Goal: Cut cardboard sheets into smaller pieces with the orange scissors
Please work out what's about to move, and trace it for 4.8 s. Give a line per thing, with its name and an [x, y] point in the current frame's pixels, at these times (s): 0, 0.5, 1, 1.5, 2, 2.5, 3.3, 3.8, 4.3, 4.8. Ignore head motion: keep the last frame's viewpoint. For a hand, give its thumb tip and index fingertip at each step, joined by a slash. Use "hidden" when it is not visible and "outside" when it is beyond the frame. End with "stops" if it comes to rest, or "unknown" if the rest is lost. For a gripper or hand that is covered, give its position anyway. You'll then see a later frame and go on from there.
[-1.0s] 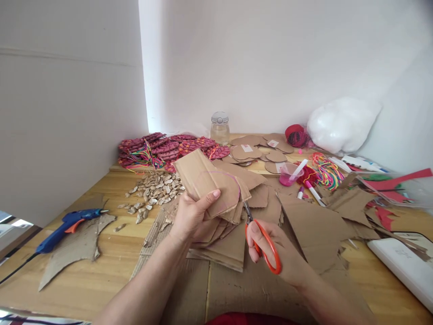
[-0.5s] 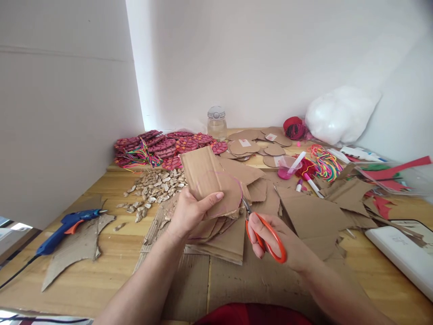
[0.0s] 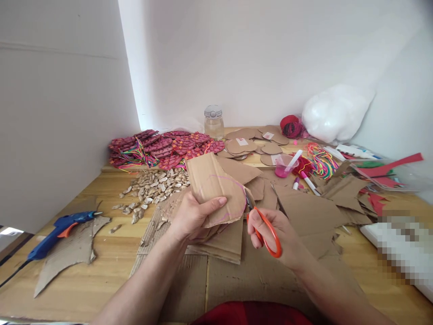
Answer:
left hand: [227, 199]/[223, 185] [226, 200]/[224, 186] [228, 201]/[223, 187] [228, 199]/[224, 186] [225, 199]/[221, 187] [224, 197]/[219, 184] [222, 198]/[217, 184] [226, 206]/[223, 192] stops
right hand: [248, 211]/[253, 235] [248, 212]/[253, 236] [245, 216]/[255, 236] [246, 217]/[256, 236] [244, 219]/[253, 235] [249, 212]/[258, 236] [247, 212]/[256, 237] [248, 218]/[258, 237] [246, 218]/[259, 239] [246, 217]/[262, 237]

